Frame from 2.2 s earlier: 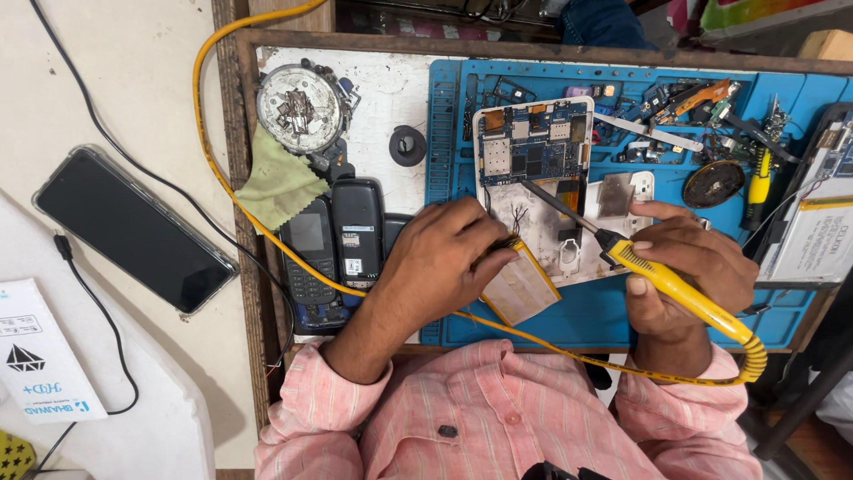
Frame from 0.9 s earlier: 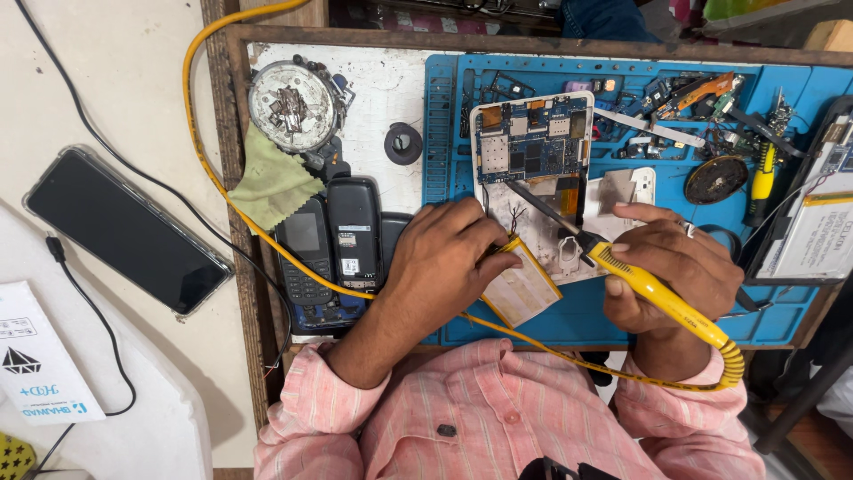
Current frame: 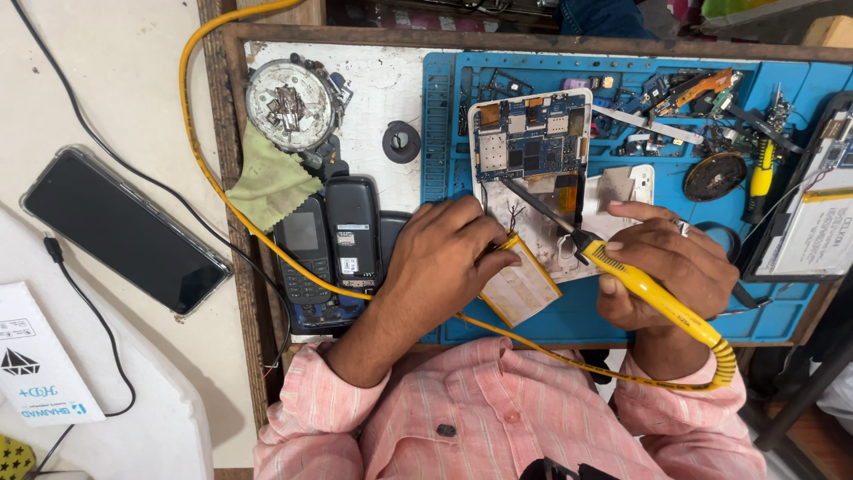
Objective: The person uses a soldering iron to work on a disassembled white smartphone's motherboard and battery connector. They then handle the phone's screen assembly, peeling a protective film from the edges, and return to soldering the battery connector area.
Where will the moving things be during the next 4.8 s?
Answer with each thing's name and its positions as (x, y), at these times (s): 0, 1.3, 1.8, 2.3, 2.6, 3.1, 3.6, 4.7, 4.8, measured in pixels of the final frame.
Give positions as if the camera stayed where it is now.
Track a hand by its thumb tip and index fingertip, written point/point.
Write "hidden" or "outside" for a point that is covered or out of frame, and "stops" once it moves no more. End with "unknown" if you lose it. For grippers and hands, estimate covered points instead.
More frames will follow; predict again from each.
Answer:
yellow soldering iron: (617, 268) (612, 282) (587, 300) (581, 303) (578, 302) (590, 307) (653, 293) (609, 291) (605, 289)
flat silver battery with yellow taped edges: (516, 283) (515, 283) (515, 283) (515, 283) (513, 283) (516, 283) (514, 279) (462, 262) (467, 264)
left hand: (516, 264)/(496, 243) (516, 265)/(495, 244) (515, 266)/(494, 244) (514, 266)/(494, 243) (514, 266)/(495, 243) (515, 265)/(493, 243) (512, 272)/(496, 240) (458, 247)/(454, 220) (461, 246)/(460, 215)
right hand: (606, 264)/(619, 242) (598, 271)/(614, 258) (568, 290)/(586, 274) (559, 293)/(581, 278) (559, 291)/(577, 278) (576, 294)/(595, 282) (643, 292)/(670, 270) (599, 284)/(612, 268) (595, 281)/(606, 265)

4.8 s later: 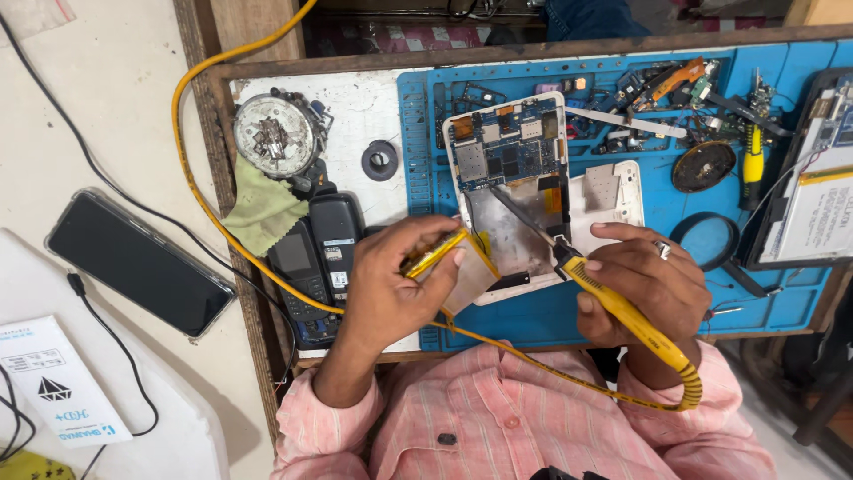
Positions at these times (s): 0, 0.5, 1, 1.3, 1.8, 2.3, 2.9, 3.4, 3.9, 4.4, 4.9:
yellow soldering iron: (597, 288) (599, 282) (598, 278) (595, 284) (598, 286) (610, 284) (621, 284) (732, 296) (807, 302) (772, 315) (758, 311)
flat silver battery with yellow taped edges: (461, 271) (461, 274) (463, 275) (461, 277) (461, 276) (466, 285) (484, 280) (510, 300) (595, 248) (595, 231) (609, 224)
left hand: (454, 254)/(451, 223) (463, 250)/(450, 209) (463, 244)/(452, 221) (462, 244)/(463, 213) (463, 245)/(465, 212) (470, 253)/(472, 220) (487, 254)/(490, 219) (515, 269)/(522, 231) (638, 222)/(656, 193) (632, 205)/(648, 174) (647, 192)/(656, 163)
right hand: (587, 280)/(597, 263) (590, 275)/(600, 258) (589, 272)/(601, 251) (584, 276)/(597, 255) (587, 281)/(599, 260) (603, 282)/(616, 260) (612, 280)/(627, 256) (712, 322)/(758, 290) (797, 321)/(830, 303) (756, 330)/(792, 310) (744, 325)/(777, 304)

